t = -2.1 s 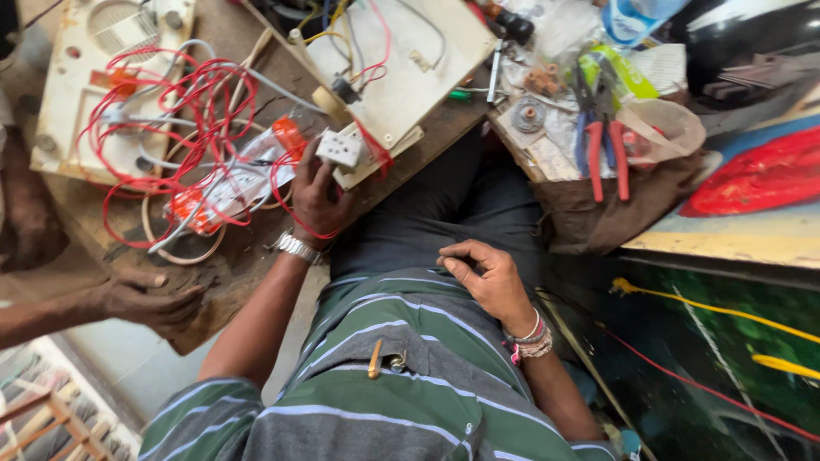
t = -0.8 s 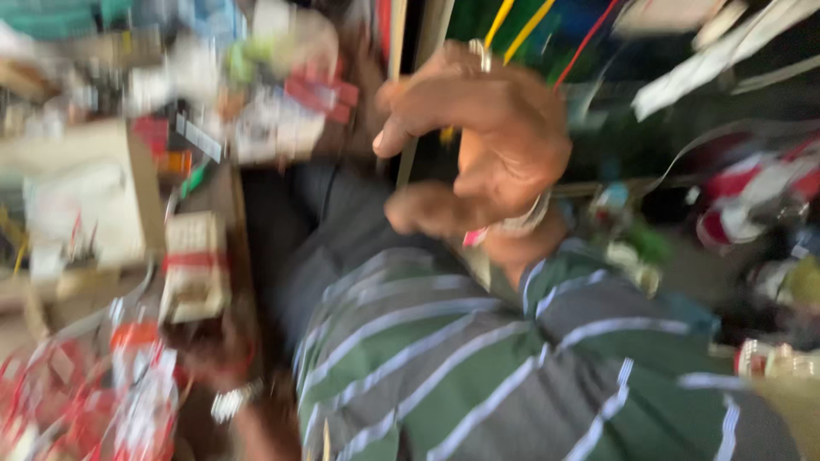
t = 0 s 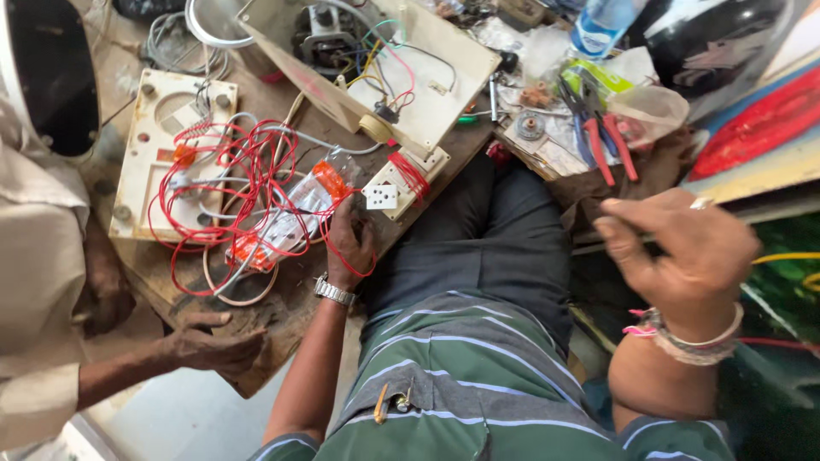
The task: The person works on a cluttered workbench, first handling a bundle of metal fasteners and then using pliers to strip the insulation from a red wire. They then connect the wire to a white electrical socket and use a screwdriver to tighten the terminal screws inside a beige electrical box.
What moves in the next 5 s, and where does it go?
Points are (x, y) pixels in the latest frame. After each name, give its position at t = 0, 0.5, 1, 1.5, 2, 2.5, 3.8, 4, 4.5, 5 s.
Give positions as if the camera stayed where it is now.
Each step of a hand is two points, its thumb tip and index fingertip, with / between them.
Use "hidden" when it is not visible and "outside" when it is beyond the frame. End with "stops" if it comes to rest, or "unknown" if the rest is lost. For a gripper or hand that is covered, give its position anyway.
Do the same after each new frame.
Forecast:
white socket module: (381, 196) (390, 186) (400, 189) (402, 176) (398, 177) (388, 163) (391, 172) (400, 174) (404, 183) (398, 192)
left hand: (366, 226)/(350, 199) (315, 249)/(311, 244) (413, 199)/(376, 175) (404, 208)/(390, 173) (404, 205)/(395, 184) (387, 169)/(376, 179) (393, 179)/(379, 175) (408, 189)/(386, 174) (414, 199)/(402, 183) (412, 223)/(398, 187)
right hand: (597, 221)/(616, 210) (465, 269)/(466, 255) (437, 213)/(436, 175) (423, 202)/(412, 162) (423, 202)/(412, 159) (407, 197)/(404, 156) (418, 209)/(424, 152) (421, 206)/(429, 149) (428, 203)/(429, 159) (429, 196)/(439, 148)

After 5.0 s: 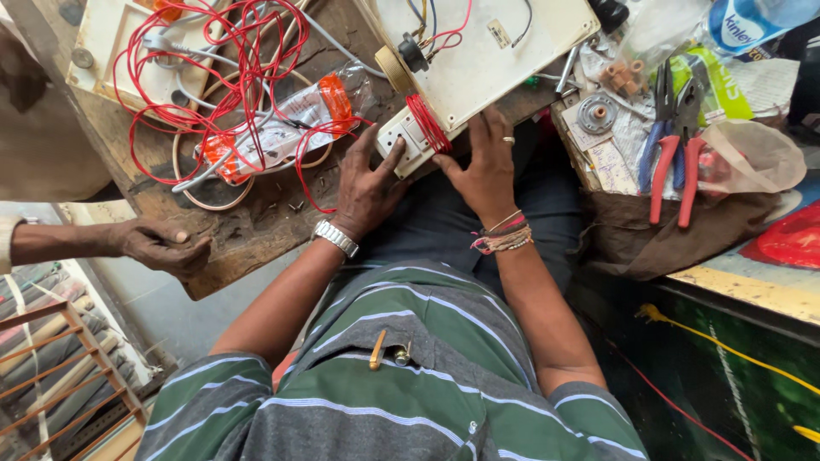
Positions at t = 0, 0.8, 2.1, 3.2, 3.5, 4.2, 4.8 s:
extension board wrapped with red wire: (429, 128) (434, 127) (440, 132) (433, 126) (428, 124) (363, 134) (370, 129)
left hand: (408, 181)/(404, 137) (411, 168)/(403, 120) (398, 166)/(423, 140) (410, 172)/(374, 123) (404, 165)/(375, 111) (371, 169)/(352, 101) (379, 62)/(399, 9)
right hand: (437, 158)/(469, 106) (461, 157)/(481, 116) (474, 157)/(488, 133) (470, 160)/(481, 128) (470, 163)/(475, 139) (501, 161)/(506, 147) (517, 156)/(521, 144)

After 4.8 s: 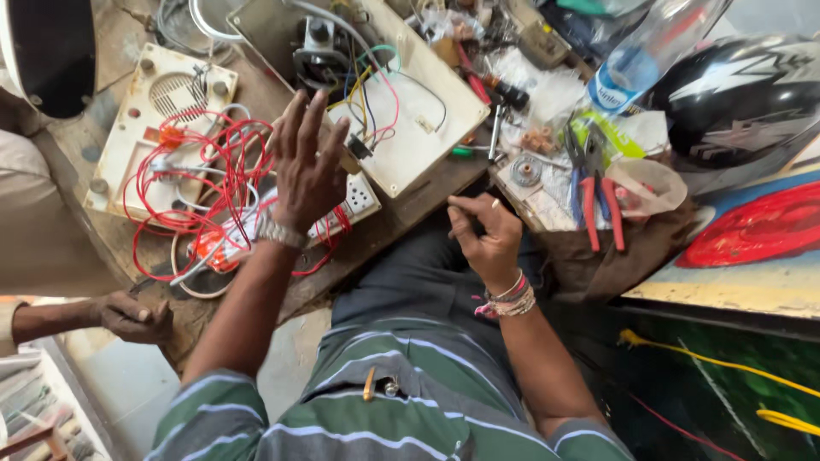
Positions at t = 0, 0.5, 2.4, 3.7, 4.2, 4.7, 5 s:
extension board wrapped with red wire: (332, 209) (329, 207) (323, 234) stops
beige appliance housing with motor: (365, 83) (365, 83) (386, 112) (478, 81) (414, 98) (419, 91) (413, 101)
tangled red wire: (205, 177) (205, 177) (205, 177) (205, 177) (205, 177) (205, 177) (200, 154)
grey power cord with plug: (224, 154) (224, 154) (224, 154) (224, 154) (224, 154) (351, 169) (255, 126)
left hand: (335, 159)/(340, 123) (379, 198)/(351, 148) (336, 48)/(317, 51) unknown
right hand: (450, 212)/(451, 203) (463, 248)/(463, 242) (487, 154)/(454, 140) (481, 99)/(444, 88) (415, 109)/(423, 85) (362, 202)/(369, 172) (326, 224)/(326, 213)

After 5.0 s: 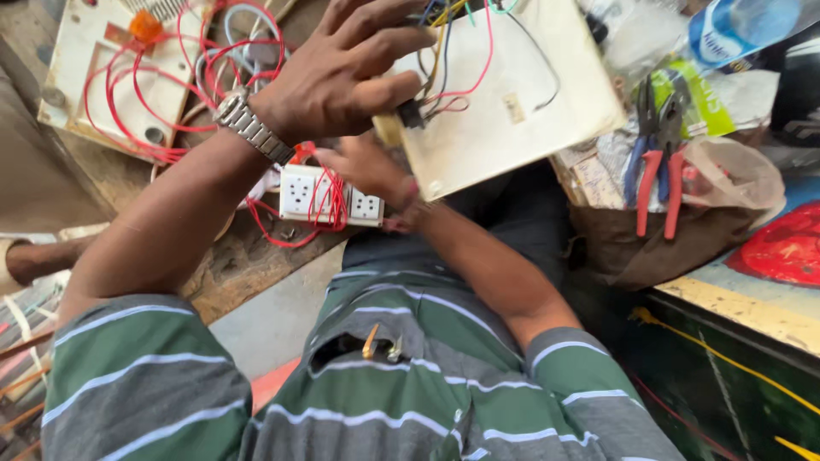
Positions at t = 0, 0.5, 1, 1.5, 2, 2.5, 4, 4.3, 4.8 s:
beige appliance housing with motor: (480, 70) (460, 85) (427, 91) (419, 70) (436, 75) stops
black and orange screwdriver: (583, 23) (583, 23) (583, 23) (583, 23) (583, 23) (574, 10) (507, 84) (507, 85) (500, 85)
tangled red wire: (179, 90) (193, 109) stops
left hand: (394, 95)/(405, 84) (385, 108)/(382, 88) outside (330, 14)/outside outside outside outside stops
right hand: (336, 171)/(336, 156) (544, 167)/(554, 120) (510, 214)/(524, 163) (501, 179)/(501, 157) (571, 125)/(575, 108) (574, 36)/(582, 16) (502, 90)/(515, 62) (500, 92)/(513, 64) (495, 93)/(507, 60)

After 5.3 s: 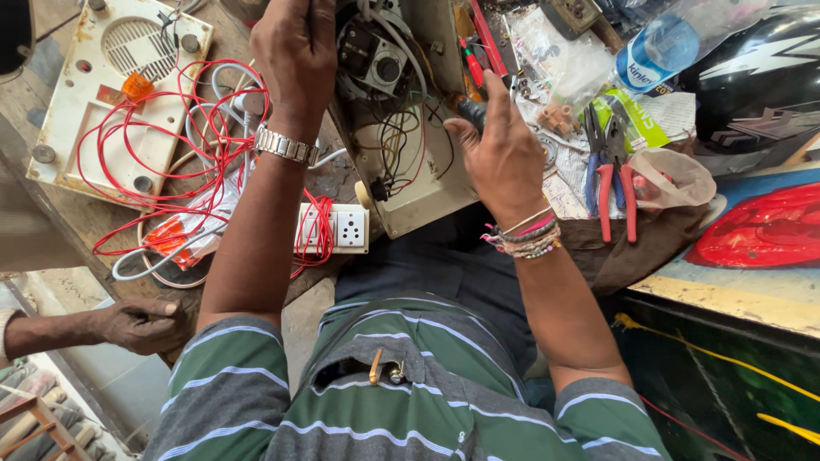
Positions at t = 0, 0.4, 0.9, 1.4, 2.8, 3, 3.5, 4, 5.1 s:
black and orange screwdriver: (468, 110) (458, 114) (461, 111) (450, 111) (573, 185) (554, 194) (475, 126) (472, 118) (474, 115)
left hand: outside/(316, 1) outside/(315, 10) outside/(318, 12) (327, 2)/(315, 21) outside/(310, 13) outside/(309, 21) outside/(314, 1) stops
right hand: (452, 120)/(483, 85) (461, 128)/(460, 122) (453, 119)/(466, 104) (434, 118)/(463, 93) (548, 198)/(576, 170) (533, 200)/(561, 177) (456, 122)/(480, 112) (453, 110)/(476, 107) (449, 104)/(477, 113)

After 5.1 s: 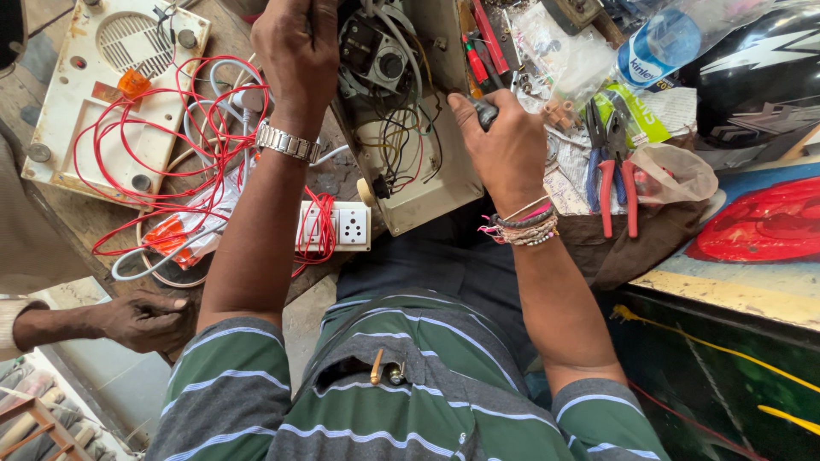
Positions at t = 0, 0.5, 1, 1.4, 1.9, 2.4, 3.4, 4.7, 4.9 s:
black and orange screwdriver: (480, 111) (472, 106) (468, 96) (470, 97) (465, 105) (479, 115) (464, 108) (478, 115) (474, 114)
right hand: (454, 100)/(482, 109) (462, 116)/(475, 68) (464, 109)/(468, 90) (462, 111)/(478, 80) (461, 121)/(472, 88) (467, 119)/(490, 101) (451, 118)/(459, 90) (465, 119)/(489, 100) (462, 118)/(483, 98)

